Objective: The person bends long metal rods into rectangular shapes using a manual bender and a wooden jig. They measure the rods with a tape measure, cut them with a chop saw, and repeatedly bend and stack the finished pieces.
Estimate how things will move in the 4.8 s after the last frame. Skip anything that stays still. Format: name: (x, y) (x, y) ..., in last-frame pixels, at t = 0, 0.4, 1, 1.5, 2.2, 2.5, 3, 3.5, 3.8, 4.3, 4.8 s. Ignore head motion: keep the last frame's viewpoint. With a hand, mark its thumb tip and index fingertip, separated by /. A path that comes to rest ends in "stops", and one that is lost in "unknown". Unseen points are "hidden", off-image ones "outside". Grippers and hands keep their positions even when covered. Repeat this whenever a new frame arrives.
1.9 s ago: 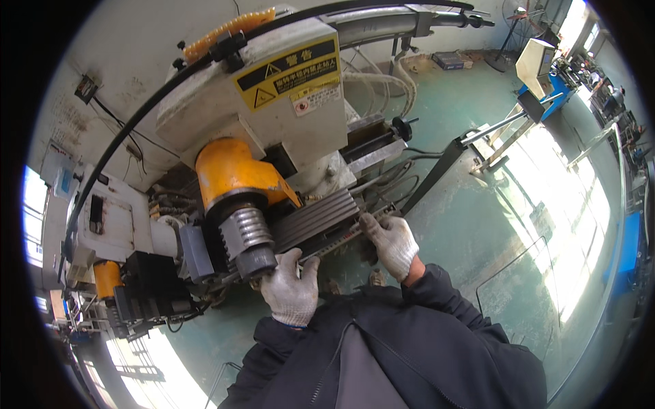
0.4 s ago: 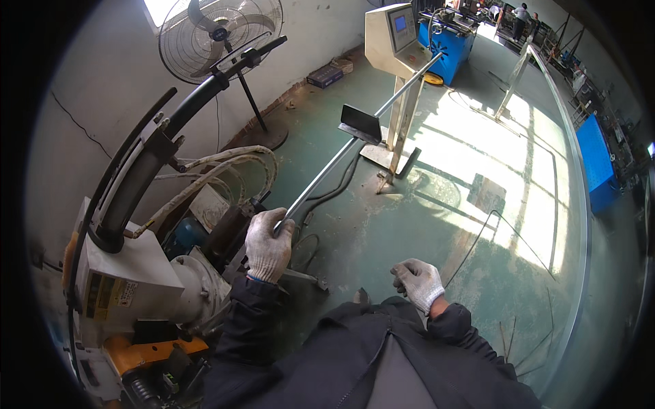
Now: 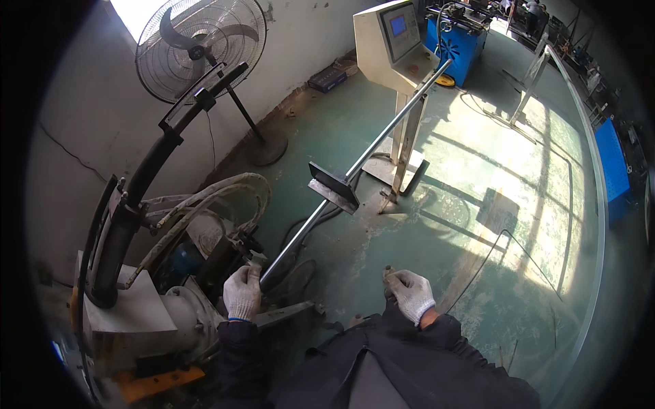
left hand: (256, 266)/(254, 266) (256, 265)/(254, 270) (240, 297)/(239, 302) (238, 302)/(236, 303) outside outside outside outside outside outside outside
right hand: (390, 278)/(389, 281) (372, 221)/(369, 217) (279, 249)/(295, 245) (240, 286)/(247, 280) (226, 372)/(229, 371) outside (259, 394)/(258, 385) outside outside outside outside

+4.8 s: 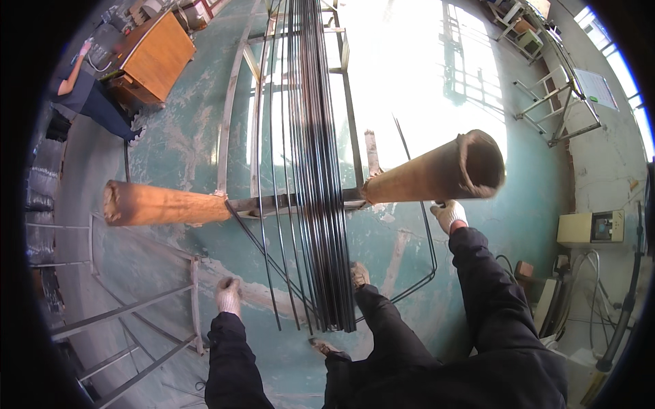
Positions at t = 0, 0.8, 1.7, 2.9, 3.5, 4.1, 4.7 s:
U-shaped bent metal rod: (397, 298) (381, 269) (351, 391) outside outside stops
U-shaped bent metal rod: (397, 296) (380, 267) (351, 390) outside outside stops
left hand: (235, 280)/(233, 279) (252, 233)/(252, 235) outside outside outside outside outside
right hand: (433, 206)/(438, 203) (404, 155)/(408, 155) (506, 332)/(506, 327) outside stops

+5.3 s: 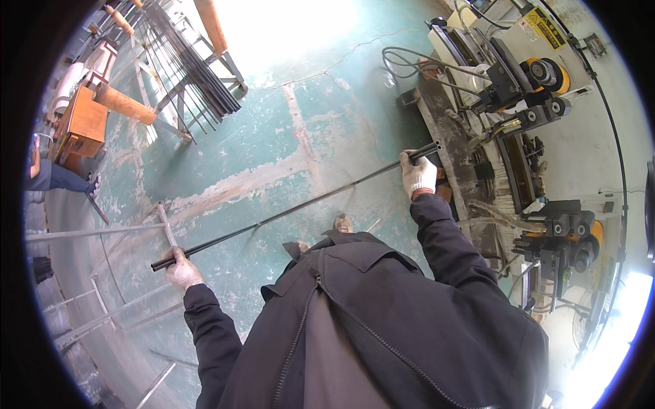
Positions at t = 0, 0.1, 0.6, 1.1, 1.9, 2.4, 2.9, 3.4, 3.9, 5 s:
U-shaped bent metal rod: (306, 203) (305, 204) (293, 209) (290, 210) (303, 205) (302, 208) (301, 207) (304, 206) (303, 206) (310, 206)
U-shaped bent metal rod: (306, 202) (305, 203) (293, 208) (290, 209) (303, 204) (301, 203) (335, 156) (334, 166) (336, 139) (247, 178)
left hand: (174, 246)/(178, 252) (176, 247)/(180, 256) (180, 242)/(184, 249) (182, 242)/(184, 246) (180, 246)/(181, 248) (186, 257)/(187, 259) (190, 265)/(192, 267) (189, 264)/(190, 265) (190, 261)/(192, 263) (227, 264)/(222, 257)
right hand: (404, 155)/(406, 156) (404, 154)/(407, 156) (406, 153)/(407, 152) (406, 151)/(406, 151) (424, 133)/(428, 133) (422, 96)/(426, 101) (492, 95)/(495, 102) (500, 104)/(501, 112) (498, 103)/(498, 110) (224, 289)/(221, 273)

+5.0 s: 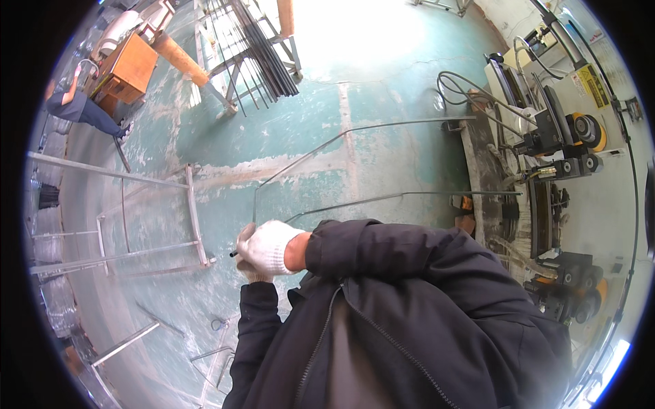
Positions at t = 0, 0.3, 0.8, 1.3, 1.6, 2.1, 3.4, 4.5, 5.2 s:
U-shaped bent metal rod: (351, 203) (333, 206) (355, 201) (357, 201) (357, 199) (358, 198) (375, 199) (361, 200) (359, 193)
U-shaped bent metal rod: (300, 160) (297, 152) (302, 147) (308, 146) (353, 179) (364, 193) (375, 197) (361, 199) (359, 192)
left hand: (255, 240)/(251, 231) (254, 236)/(252, 232) (252, 226)/(249, 223) (247, 223)/(243, 220) (243, 223)/(242, 222) (242, 213)/(241, 216) (230, 194)/(227, 195) (226, 185)/(225, 193) (230, 198)/(231, 201)
right hand: (252, 262)/(253, 245) (328, 191)/(323, 176) (464, 151)/(463, 141) (475, 154)/(471, 150) (502, 157)/(497, 153) (511, 179)/(510, 174) (479, 176)/(480, 179) (481, 165)/(481, 169) (483, 175)/(483, 176)

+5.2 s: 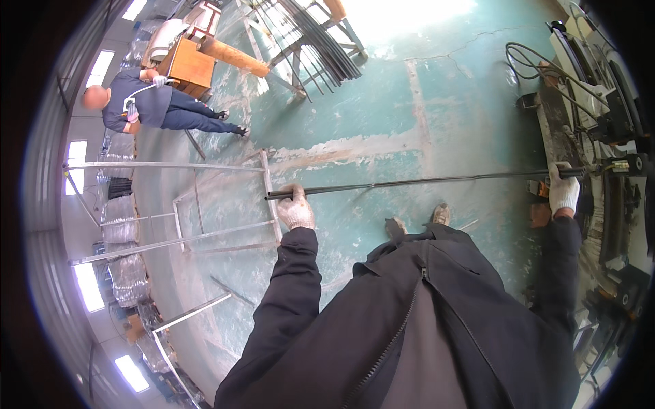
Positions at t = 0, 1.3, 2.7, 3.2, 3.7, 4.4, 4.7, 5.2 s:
U-shaped bent metal rod: (423, 181) (421, 168) (232, 202) (205, 109) (191, 71) (207, 50) (209, 48) hidden
U-shaped bent metal rod: (423, 180) (421, 167) (232, 201) (205, 109) (191, 70) (207, 49) (210, 48) hidden
left hand: (296, 185)/(297, 188) (304, 190)/(305, 193) (187, 176)/(188, 177) (163, 100)/(163, 102) (171, 46)/(170, 47) (223, 69)/(226, 68) (226, 76)/(229, 74) (230, 107)/(233, 107)
right hand: (555, 165)/(555, 166) (558, 178)/(557, 181) (362, 152)/(367, 166) (255, 122)/(256, 123) (211, 94)/(214, 95) (217, 46)/(221, 51) (221, 40)/(228, 42) (208, 85)/(218, 82)

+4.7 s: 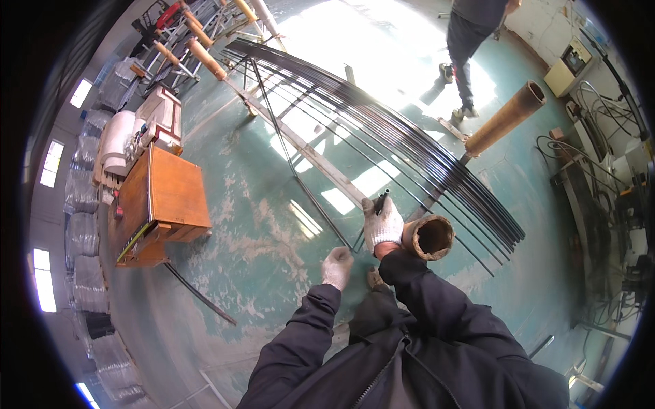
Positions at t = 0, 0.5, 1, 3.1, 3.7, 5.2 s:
left hand: (349, 258)/(347, 253) (357, 300)/(353, 296) (470, 282)/(468, 279) unknown
right hand: (365, 201)/(377, 206) (405, 312)/(402, 296) (558, 313)/(554, 308) unknown

